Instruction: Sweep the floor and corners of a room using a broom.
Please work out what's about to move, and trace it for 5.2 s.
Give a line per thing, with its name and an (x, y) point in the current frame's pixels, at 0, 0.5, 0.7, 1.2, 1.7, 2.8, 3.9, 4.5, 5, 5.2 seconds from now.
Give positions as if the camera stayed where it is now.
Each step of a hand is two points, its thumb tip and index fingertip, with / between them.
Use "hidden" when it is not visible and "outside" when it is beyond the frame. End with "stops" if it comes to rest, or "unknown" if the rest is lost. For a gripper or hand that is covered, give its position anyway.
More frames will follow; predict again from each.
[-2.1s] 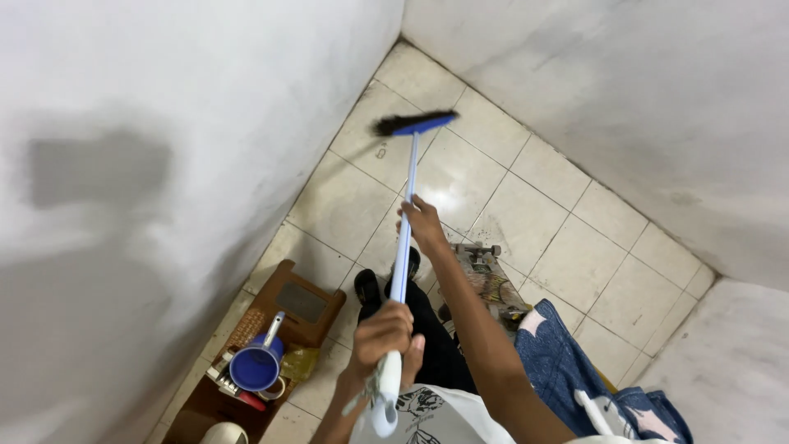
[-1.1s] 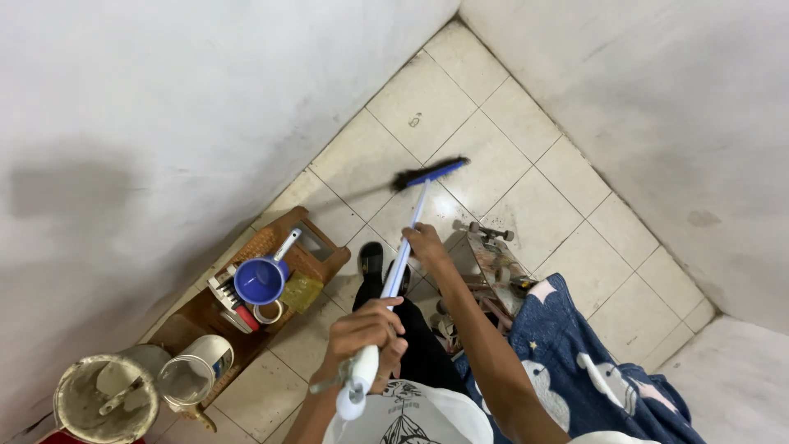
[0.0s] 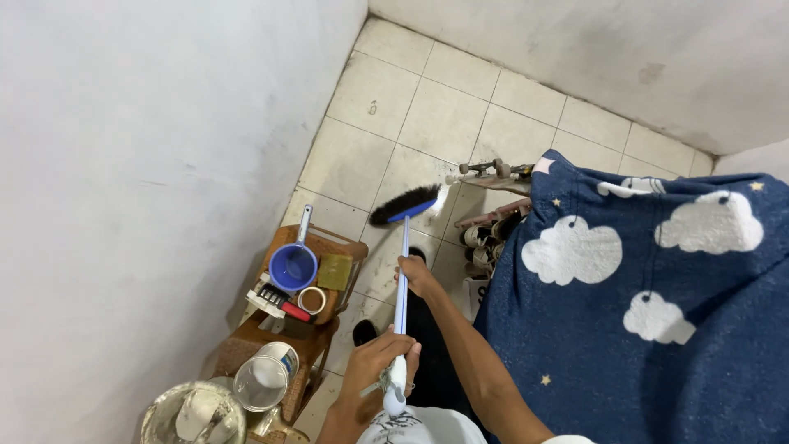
blue broom with black bristles: (403, 274) (384, 211) (425, 203) (496, 217) (476, 287) outside outside (450, 407) outside outside
left hand: (414, 346)/(413, 346) (439, 317)/(424, 315) (478, 293)/(486, 267) (561, 324)/(562, 313) (550, 405)/(559, 386) outside outside outside outside outside
right hand: (397, 259)/(396, 264) (374, 206)/(369, 210) (408, 202)/(404, 203) (480, 223)/(478, 214) (460, 281)/(455, 278) (427, 414)/(416, 422) (419, 390)/(417, 393) (444, 338)/(437, 337) (424, 421)/(418, 419) outside

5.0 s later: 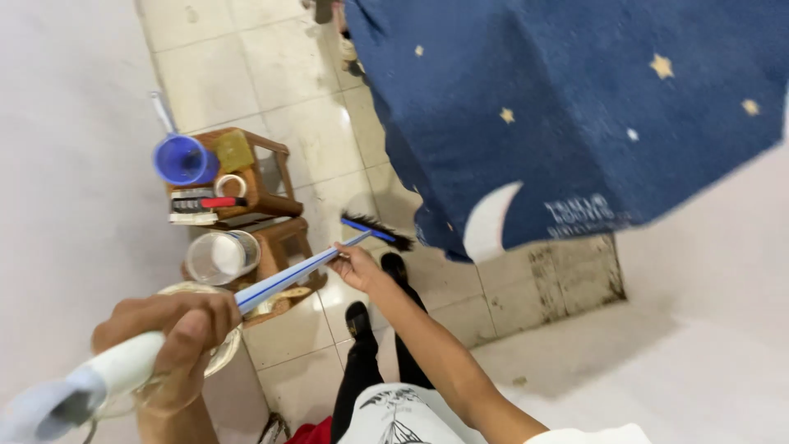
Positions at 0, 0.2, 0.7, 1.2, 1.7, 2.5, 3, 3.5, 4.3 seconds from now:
blue broom with black bristles: (334, 253) (399, 279) (532, 287) (577, 266) (655, 253) (619, 241) (586, 309) (589, 249) (584, 297)
left hand: (185, 307)/(187, 350) (318, 339)/(297, 379) (505, 238)/(500, 246) (562, 204)/(546, 227) outside/(775, 253) (688, 187)/(658, 217) (696, 269)/(671, 271) (777, 222)/(729, 229) (676, 247)/(645, 251)
right hand: (337, 242)/(333, 246) (380, 263)/(376, 267) (508, 282)/(504, 285) (534, 265)/(533, 269) (570, 243)/(564, 244) (555, 235)/(548, 236) (515, 311)/(512, 308) (506, 246)/(501, 243) (519, 294)/(515, 291)

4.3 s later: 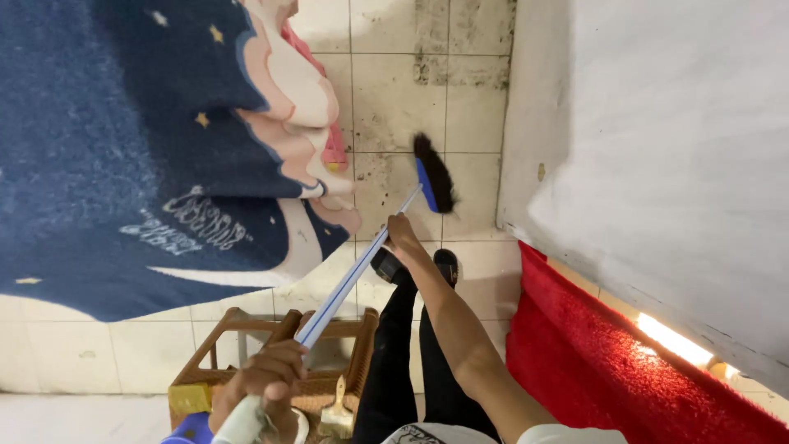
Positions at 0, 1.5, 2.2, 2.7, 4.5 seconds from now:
blue broom with black bristles: (388, 229) outside outside outside outside
left hand: (267, 379)/(276, 383) outside (109, 117)/(126, 119) unknown
right hand: (389, 219)/(387, 216) outside outside outside (278, 18)/(279, 26)

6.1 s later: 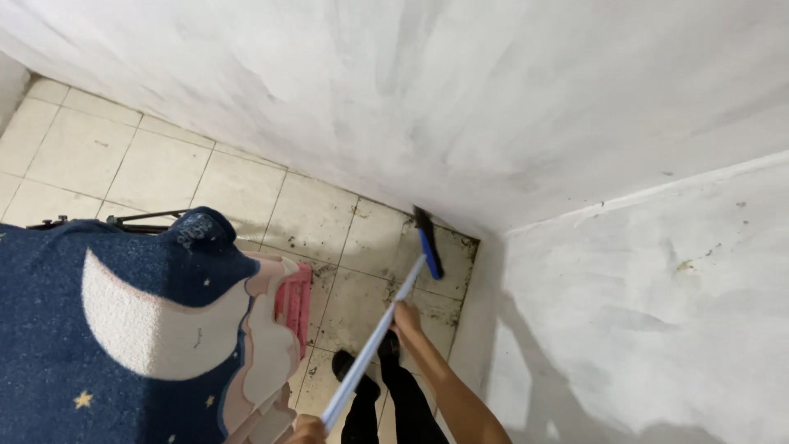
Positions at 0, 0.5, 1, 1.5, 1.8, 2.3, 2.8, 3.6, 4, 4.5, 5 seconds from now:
blue broom with black bristles: (397, 305) (384, 353) (389, 342) (320, 346) (343, 344) (396, 345) (344, 325) (296, 298) (246, 261) (259, 280) (191, 315)
right hand: (397, 302)/(389, 305) (385, 341)/(379, 345) (395, 331)/(391, 335) (331, 341)/(323, 342) (353, 333)/(348, 337) (411, 335)/(407, 339) (360, 313)/(353, 317) (314, 297)/(315, 302) (272, 259)/(275, 263) (285, 282)/(289, 285) (229, 311)/(234, 314)

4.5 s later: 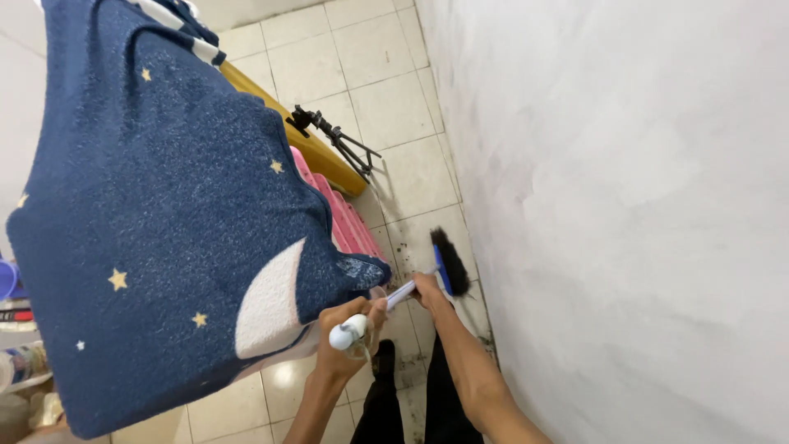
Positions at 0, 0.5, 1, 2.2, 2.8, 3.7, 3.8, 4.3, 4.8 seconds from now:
blue broom with black bristles: (412, 286) (360, 273) (360, 259) (370, 132) (326, 63) outside outside outside outside
left hand: (387, 303)/(381, 324) (357, 334)/(342, 355) (332, 304)/(325, 304) (347, 90)/(336, 97) (288, 22)/(284, 28) outside outside outside outside
right hand: (412, 272)/(410, 276) (368, 255)/(366, 260) (378, 258)/(377, 260) (382, 160)/(381, 164) (345, 99)/(344, 102) (287, 10)/(292, 18) (286, 14)/(293, 22) outside/(288, 8) outside

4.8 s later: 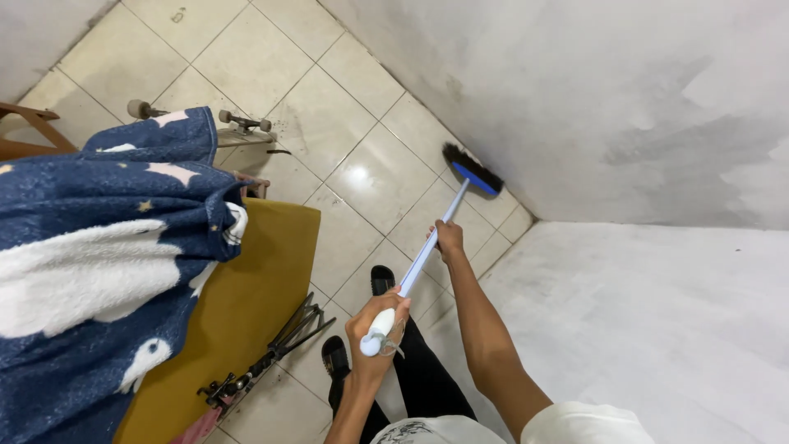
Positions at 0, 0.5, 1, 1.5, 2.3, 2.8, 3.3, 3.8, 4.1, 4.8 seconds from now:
blue broom with black bristles: (436, 234) (412, 256) (498, 232) (397, 274) (482, 378) outside outside hidden hidden hidden
left hand: (403, 302)/(399, 306) (366, 375)/(354, 379) (485, 284)/(478, 284) (330, 332)/(329, 346) (245, 411)/(249, 390) unknown
right hand: (433, 220)/(431, 222) (400, 252)/(397, 253) (491, 227)/(487, 230) (392, 261)/(392, 261) (483, 420)/(524, 401) outside outside unknown

